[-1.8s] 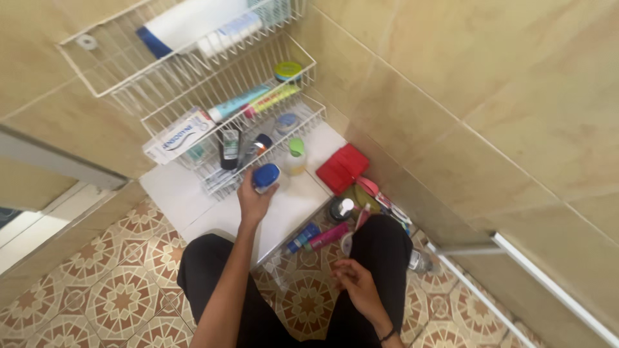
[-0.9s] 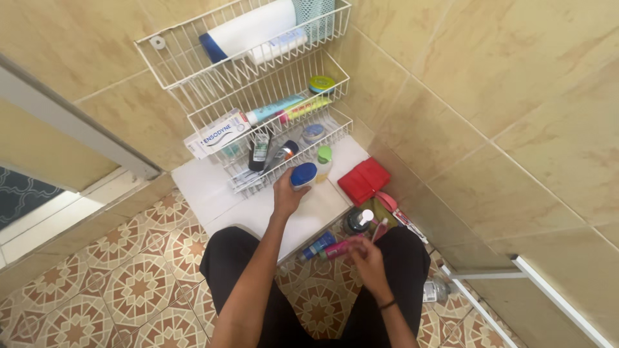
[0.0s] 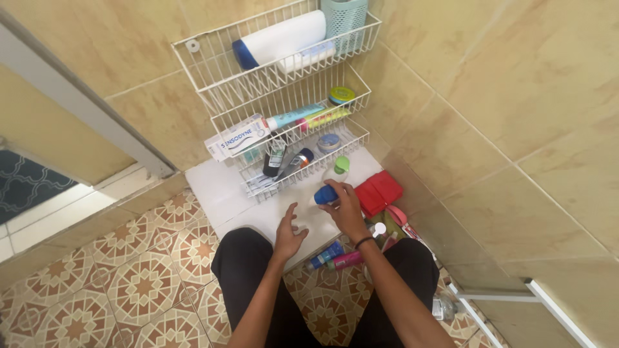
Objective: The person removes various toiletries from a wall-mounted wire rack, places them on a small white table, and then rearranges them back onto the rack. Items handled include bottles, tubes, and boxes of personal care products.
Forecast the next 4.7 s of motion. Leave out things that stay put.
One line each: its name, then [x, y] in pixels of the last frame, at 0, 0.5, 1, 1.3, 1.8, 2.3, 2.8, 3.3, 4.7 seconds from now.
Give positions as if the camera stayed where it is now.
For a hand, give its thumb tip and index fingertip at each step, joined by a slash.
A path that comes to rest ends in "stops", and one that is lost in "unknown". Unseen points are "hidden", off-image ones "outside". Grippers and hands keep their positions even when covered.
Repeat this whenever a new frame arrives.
white bottle with blue cap: [323, 199] [315, 185] stops
white bottle with blue cap: [280, 40] [280, 40] [280, 40] [280, 40] [278, 42] [286, 33] [283, 44] [282, 43] [289, 223]
left hand: [308, 231]/[295, 201] [309, 191]/[305, 171] [297, 194]/[296, 169] [269, 157]/[262, 134] [254, 60]/[248, 49] [271, 56]/[241, 22] [253, 61]/[241, 47] [258, 53]/[245, 43] [286, 218]/[280, 194]
right hand: [321, 208]/[326, 181] [323, 199]/[328, 169] [349, 221]/[351, 203] [346, 226]/[344, 214] [347, 233]/[346, 223] [353, 238]/[351, 230] [351, 236]/[350, 230] [353, 231]/[352, 227] [312, 250]/[322, 213]

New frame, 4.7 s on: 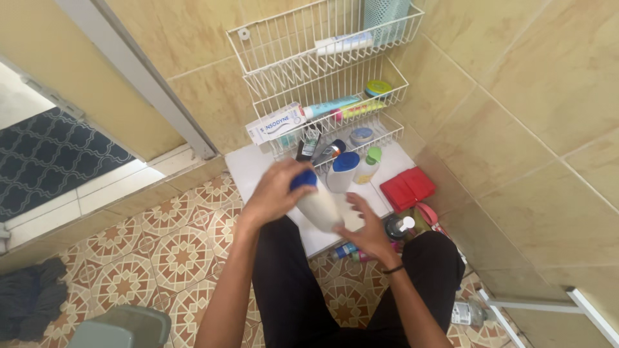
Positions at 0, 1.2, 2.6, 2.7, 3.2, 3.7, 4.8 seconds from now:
white bottle with blue cap: [316, 200] [309, 178] [314, 173] stops
small white bottle with white cap: [343, 43] [343, 43] [343, 43] [343, 43] [343, 43] [330, 34] [321, 12]
left hand: [315, 190]/[311, 168] [317, 188]/[308, 162] [313, 164]/[300, 133] [302, 149]/[285, 122] [280, 196]/[268, 177] [276, 193]/[269, 186] [276, 191]/[268, 189]
right hand: [336, 229]/[349, 195] [358, 238]/[359, 222] [375, 221]/[372, 212] [376, 215]/[373, 205] [368, 70]/[370, 64] [337, 27]/[339, 16] [332, 37]/[329, 2]

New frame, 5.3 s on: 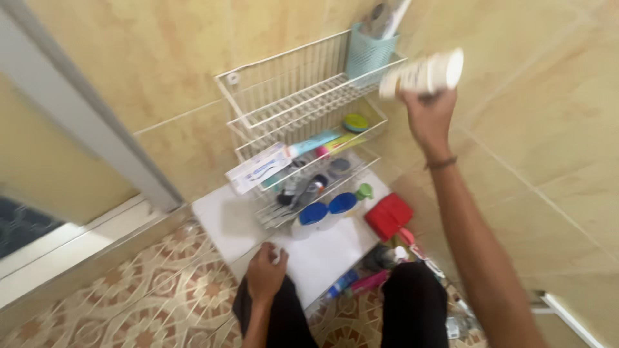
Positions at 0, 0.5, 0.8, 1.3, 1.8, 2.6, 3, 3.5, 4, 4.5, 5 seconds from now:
small white bottle with white cap: [422, 74] [396, 207] [361, 232] [343, 225] [340, 222] [345, 222] stops
light blue perforated cup with toothpaste and toothbrush: [370, 55] [370, 55] [370, 55] [370, 55] [370, 55] [370, 55] [363, 55] [355, 50] [364, 33] [418, 54] [408, 201]
grey Nivea tube: [377, 19] [377, 19] [377, 19] [377, 19] [377, 19] [377, 19] [377, 19] [365, 9] outside [462, 23] [430, 203]
left hand: [284, 250]/[273, 248] [284, 251]/[276, 247] [286, 254]/[276, 245] [284, 256]/[267, 245] [287, 255]/[274, 246] [302, 198]/[294, 189] [292, 150]/[278, 115] [285, 153]/[268, 119] [284, 154]/[270, 118] [290, 154]/[271, 115] [345, 193]/[346, 184]
right hand: [401, 90]/[423, 65] [388, 208]/[395, 198] [356, 239]/[364, 222] [340, 231]/[340, 216] [340, 232]/[344, 211] [389, 80]/[390, 73] [370, 62]/[378, 35] [352, 54]/[370, 38] [364, 34]/[386, 20] [424, 72]/[450, 51] [408, 223]/[432, 200]

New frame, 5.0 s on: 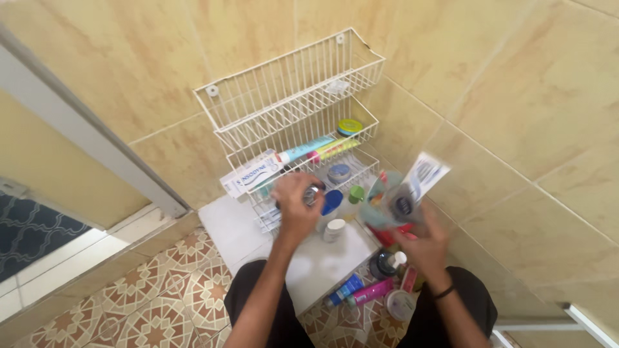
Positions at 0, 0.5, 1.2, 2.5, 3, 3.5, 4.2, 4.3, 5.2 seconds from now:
light blue perforated cup with toothpaste and toothbrush: [388, 203] [380, 255] [368, 254] [383, 197] [379, 193] stops
grey Nivea tube: [402, 204] [378, 258] [345, 232] [314, 245] stops
white Dove soap box: [270, 218] [270, 218] [270, 218] [270, 218] [270, 218] [270, 218] [281, 225] [280, 223] [244, 234]
left hand: [320, 195]/[319, 185] [372, 256]/[379, 244] [332, 233]/[334, 226] [310, 251]/[307, 242] [309, 253]/[306, 241] [290, 255]/[286, 244] [267, 225]/[261, 230] [268, 224]/[262, 228] [242, 246]/[240, 242]
right hand: [387, 226]/[412, 202] [370, 272]/[382, 258] [370, 274]/[380, 266] [380, 210]/[391, 207] [372, 209]/[382, 207] [374, 215]/[385, 204] [391, 241]/[394, 234] [391, 246]/[393, 240] [398, 252]/[400, 245]

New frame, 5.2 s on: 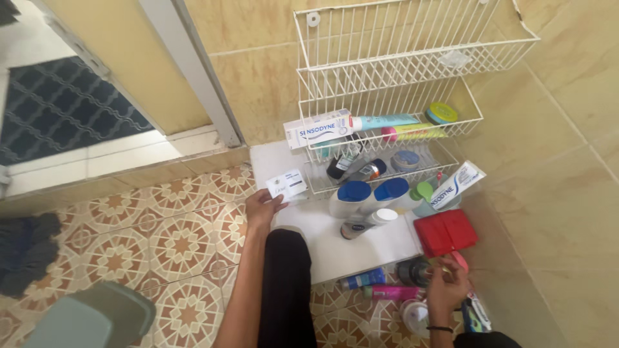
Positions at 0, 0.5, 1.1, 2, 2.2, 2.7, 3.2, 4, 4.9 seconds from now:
white Dove soap box: [286, 185] [349, 243] [388, 263] [397, 234] [398, 231] [399, 226] stops
left hand: [281, 195]/[279, 190] [339, 251]/[344, 233] [376, 272]/[374, 258] [383, 240]/[381, 239] [385, 237]/[383, 236] [385, 233]/[381, 234] [390, 243]/[384, 234] [394, 250]/[394, 236] [328, 206]/[328, 198]
right hand: [438, 265]/[443, 259] [430, 266]/[428, 261] [405, 267]/[404, 264] [393, 269]/[411, 255] [392, 270]/[404, 253] [393, 272]/[403, 256] [403, 265]/[419, 248] [405, 254]/[411, 240] [421, 240]/[420, 236]

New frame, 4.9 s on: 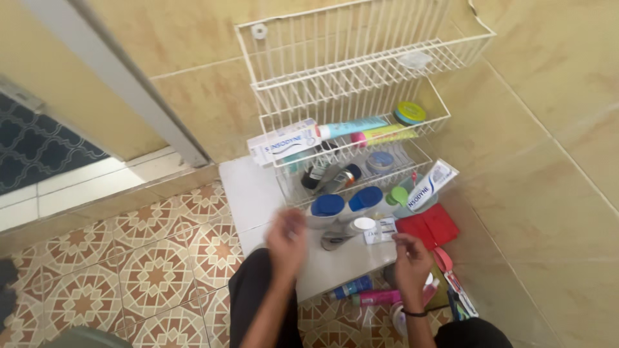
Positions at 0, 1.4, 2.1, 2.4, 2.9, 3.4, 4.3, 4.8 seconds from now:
Sensodyne toothpaste box: [284, 142] [289, 232] [344, 264] [338, 257] stops
left hand: [301, 222]/[300, 213] [259, 258]/[244, 239] [324, 273]/[311, 264] [320, 270]/[303, 258] [317, 266]/[301, 253] [328, 285]/[308, 258] [298, 144]/[308, 133] [296, 142]/[302, 132]
right hand: [400, 242]/[398, 238] [381, 273]/[378, 266] [374, 263]/[376, 256] [361, 262]/[369, 251] [359, 260]/[367, 250] [372, 259]/[376, 252] [395, 247]/[397, 242] [395, 241]/[397, 236]

